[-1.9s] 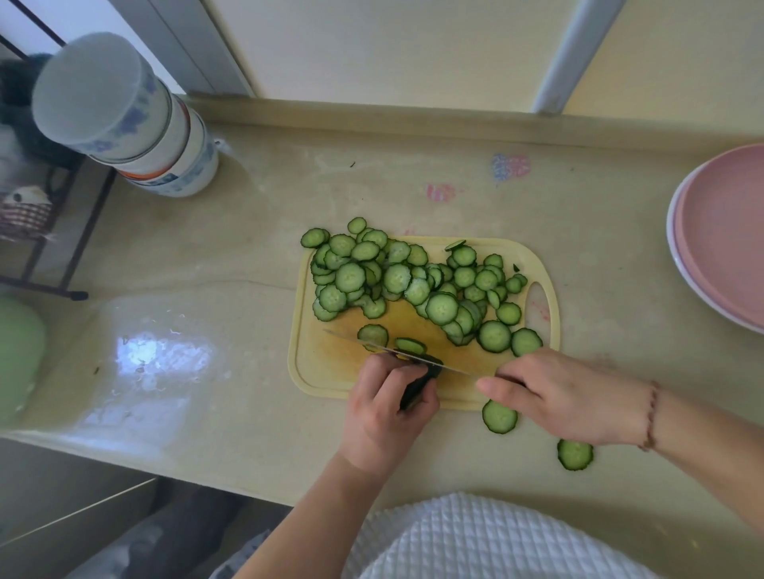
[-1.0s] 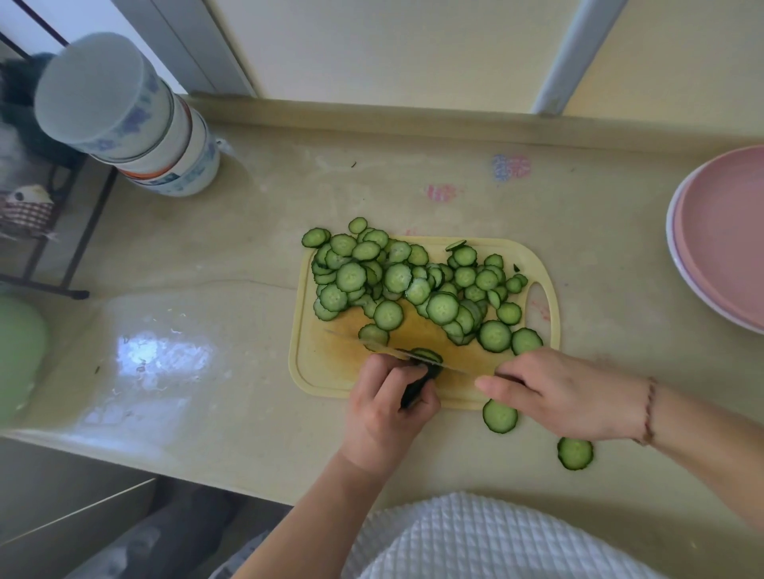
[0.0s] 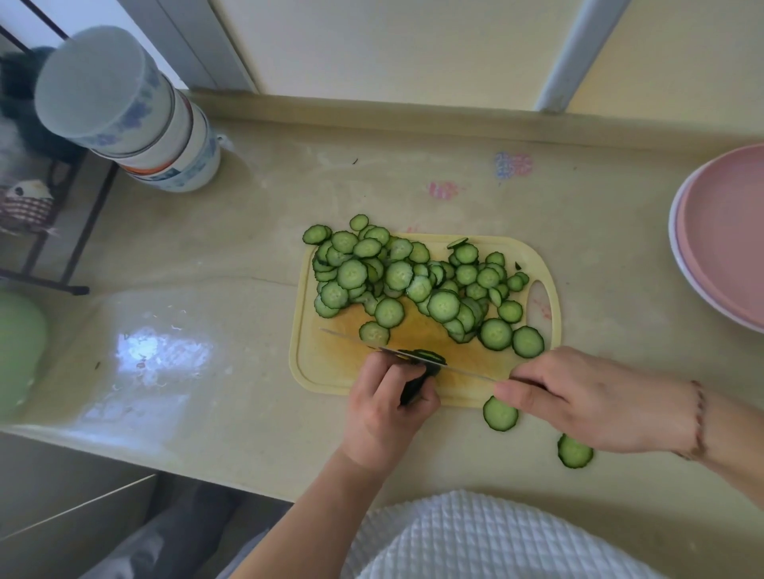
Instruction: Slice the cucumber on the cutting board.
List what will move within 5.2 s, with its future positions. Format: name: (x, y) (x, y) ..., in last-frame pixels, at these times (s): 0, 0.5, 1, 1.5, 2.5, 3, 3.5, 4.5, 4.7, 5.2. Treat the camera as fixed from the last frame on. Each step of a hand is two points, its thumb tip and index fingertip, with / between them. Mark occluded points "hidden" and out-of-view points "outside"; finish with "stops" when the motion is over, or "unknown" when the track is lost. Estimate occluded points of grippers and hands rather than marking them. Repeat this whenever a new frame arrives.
cleaver with brown handle: (444, 365) (445, 360) (441, 367) (434, 360) (431, 350) (434, 368) (412, 362) (407, 364) (402, 361) (408, 374)
dark green cucumber piece: (415, 382) (414, 383) (414, 385) (415, 387) (414, 384) (411, 386) (412, 387) (411, 390) (411, 390) (408, 396)
right hand: (492, 388)/(553, 406) (490, 380)/(550, 401) (488, 387)/(551, 410) (476, 378)/(536, 400) (468, 363)/(524, 386) (483, 393)/(544, 407) (453, 373)/(510, 392) (451, 382)/(507, 402) (444, 372)/(501, 391) (458, 396)/(520, 411)

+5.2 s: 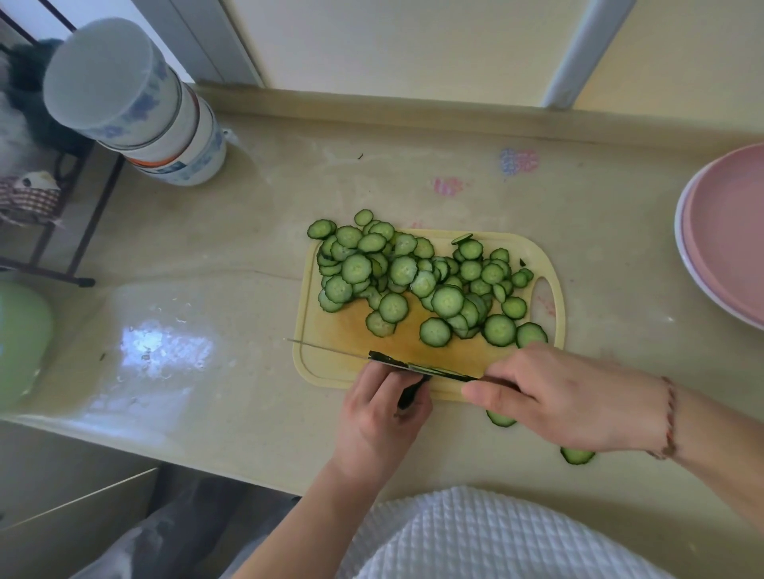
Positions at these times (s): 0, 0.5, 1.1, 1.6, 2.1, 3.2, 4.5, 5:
cleaver with brown handle: (412, 368) (399, 356) (409, 360) (401, 358) (400, 348) (394, 290) (612, 398) (655, 416)
dark green cucumber piece: (411, 390) (411, 388) (410, 387) (408, 389) (393, 385) (411, 412) (279, 335) (221, 315)
left hand: (419, 377)/(415, 373) (422, 376)/(415, 373) (415, 380)/(414, 376) (413, 378)/(408, 376) (395, 375)/(393, 374) (446, 342)/(481, 315) (285, 334)/(285, 319) (358, 361)/(364, 339)
right hand: (462, 389)/(524, 406) (439, 372)/(496, 391) (460, 384)/(520, 401) (448, 378)/(506, 399) (449, 379)/(504, 393) (442, 364)/(476, 357) (618, 516)/(619, 518) (647, 518)/(655, 560)

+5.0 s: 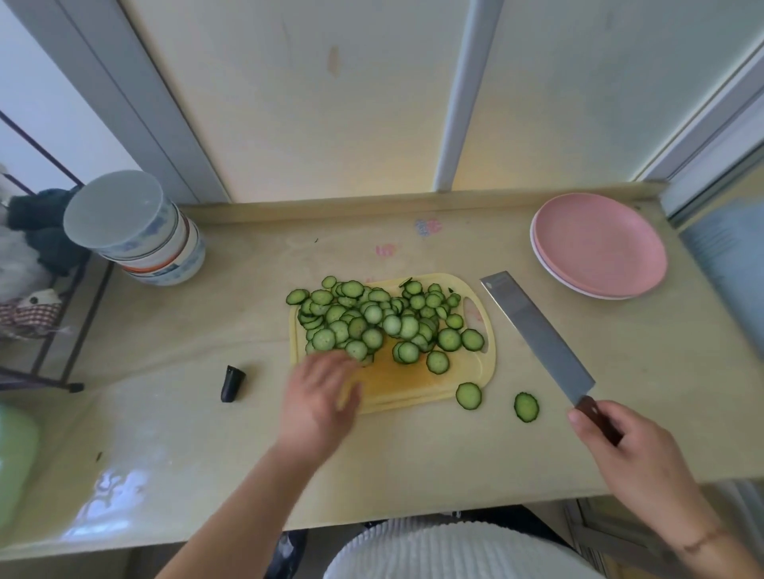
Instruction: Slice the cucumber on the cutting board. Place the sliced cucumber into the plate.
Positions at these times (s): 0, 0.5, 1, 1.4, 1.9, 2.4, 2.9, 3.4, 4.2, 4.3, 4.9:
cleaver with brown handle: (552, 351) (554, 337) (550, 327) (549, 329) (517, 348) (499, 368) (530, 346) (511, 345) (491, 329) (491, 327) (473, 324)
round cucumber slice: (469, 395) (496, 399) (384, 401) (296, 403) (258, 392) stops
round cucumber slice: (526, 407) (526, 407) (532, 419) (283, 408) (277, 393) stops
left hand: (355, 380)/(354, 364) (493, 413)/(496, 388) (512, 418)/(526, 409) (296, 413)/(298, 398) (368, 337)/(359, 324) (443, 311)/(439, 293) (474, 347)/(472, 329) (458, 343)/(456, 320) (475, 331)/(456, 290) (494, 329)/(477, 292) (484, 360)/(508, 345)
right hand: (570, 415)/(584, 442) (591, 392)/(609, 405) (584, 380)/(611, 397) (573, 346)/(564, 391) (542, 381)/(555, 406) (525, 393)/(538, 416) (552, 380)/(556, 405) (536, 377)/(539, 401) (513, 358)/(529, 386) (515, 361)/(534, 379) (501, 394)/(500, 360)

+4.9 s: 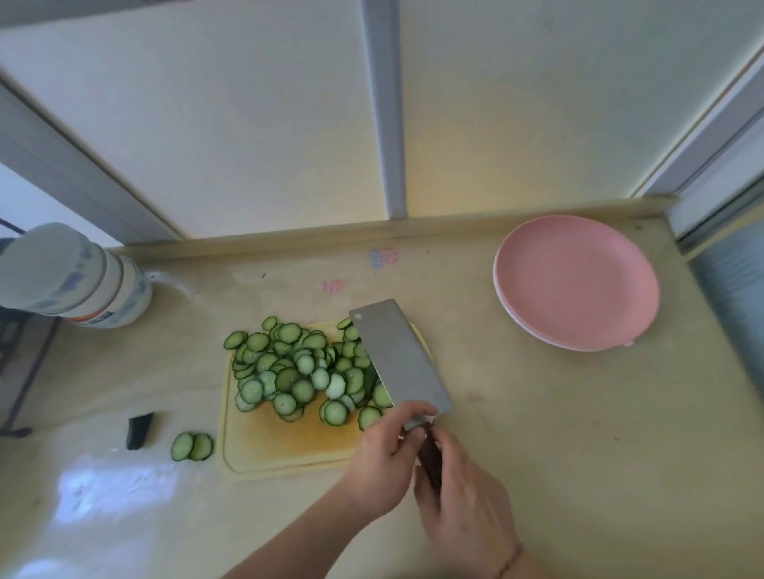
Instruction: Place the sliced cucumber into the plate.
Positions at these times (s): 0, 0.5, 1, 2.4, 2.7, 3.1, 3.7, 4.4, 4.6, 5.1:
cleaver with brown handle: (408, 380) (422, 377) (428, 387) (428, 387) (428, 387) (428, 387) (422, 381) (441, 400) (437, 395) (401, 403)
pink plate: (577, 282) (577, 282) (576, 281) (594, 448) stops
left hand: (412, 427)/(435, 413) (423, 426)/(433, 402) (509, 284)/(491, 297) (505, 425)/(483, 446) (505, 426)/(483, 447) (417, 416)/(405, 421) (391, 408)/(390, 364) (374, 392)/(361, 345) (382, 389)/(369, 332) (385, 387)/(375, 334)
right hand: (414, 476)/(427, 430) (416, 485)/(432, 451) (658, 302)/(670, 310) (681, 459)/(681, 470) (675, 466)/(672, 479) (543, 455)/(549, 446) (408, 450)/(423, 417) (463, 452)/(453, 450) (458, 444)/(451, 440) (411, 429)/(405, 422)

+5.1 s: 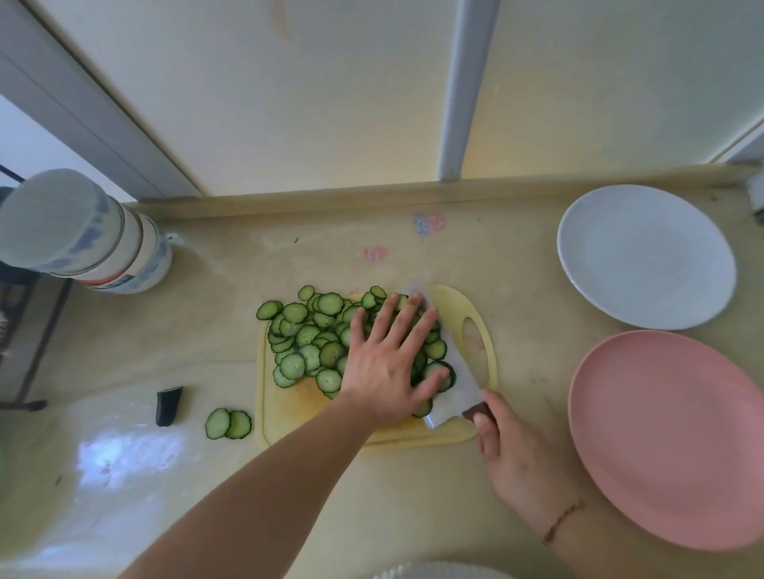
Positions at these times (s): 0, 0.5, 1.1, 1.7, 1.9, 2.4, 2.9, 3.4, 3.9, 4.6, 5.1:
cleaver with brown handle: (457, 382) (460, 403) (485, 403) (707, 476) (714, 484) (746, 508) outside outside outside (596, 403) (460, 350)
bunch of cucumber slices: (408, 356) (421, 370) (446, 370) (671, 416) (681, 422) (656, 408) (628, 398) (634, 407) stops
left hand: (441, 365)/(428, 307) (457, 382)/(446, 328) (482, 380)/(471, 324) (713, 451)/(708, 383) (728, 472)/(724, 391) (723, 464)/(736, 428) (709, 455)/(698, 407) outside (719, 482)/(728, 428) (496, 390)/(487, 341) (393, 330)/(378, 283)
right hand: (475, 410)/(464, 403) (490, 436)/(477, 445) (518, 440)/(503, 439) (758, 536)/(756, 520) (761, 542)/(745, 537) outside outside outside outside (648, 489)/(635, 457) (489, 395)/(471, 387)

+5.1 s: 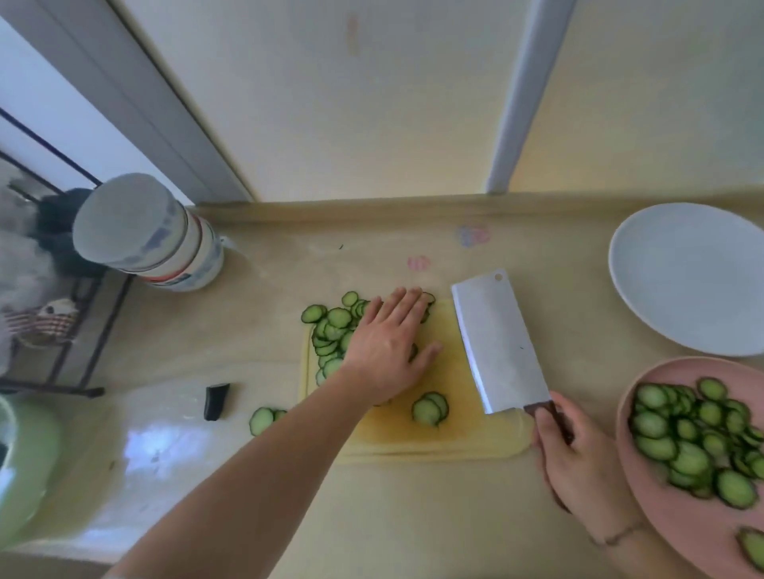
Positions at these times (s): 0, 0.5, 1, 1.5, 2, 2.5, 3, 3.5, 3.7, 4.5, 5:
cleaver with brown handle: (505, 364) (481, 388) (441, 386) (419, 389) (452, 409) (491, 413) (506, 409) (521, 407) (525, 409) outside outside
bunch of cucumber slices: (358, 340) (367, 347) (372, 356) (376, 360) (405, 374) (439, 374) (450, 375) (464, 371) (466, 373) outside outside
left hand: (438, 339)/(421, 292) (423, 380)/(405, 328) (427, 386)/(401, 323) (427, 394)/(407, 330) (450, 406)/(435, 344) (484, 409)/(469, 343) (495, 406)/(477, 343) (514, 402)/(492, 338) (514, 401)/(491, 337) outside outside
right hand: (536, 412)/(520, 402) (511, 440)/(508, 424) (460, 442)/(455, 431) (437, 440)/(424, 445) (480, 463)/(466, 457) (520, 468)/(509, 452) (533, 463)/(525, 443) (552, 462)/(541, 430) (553, 458)/(540, 433) outside outside

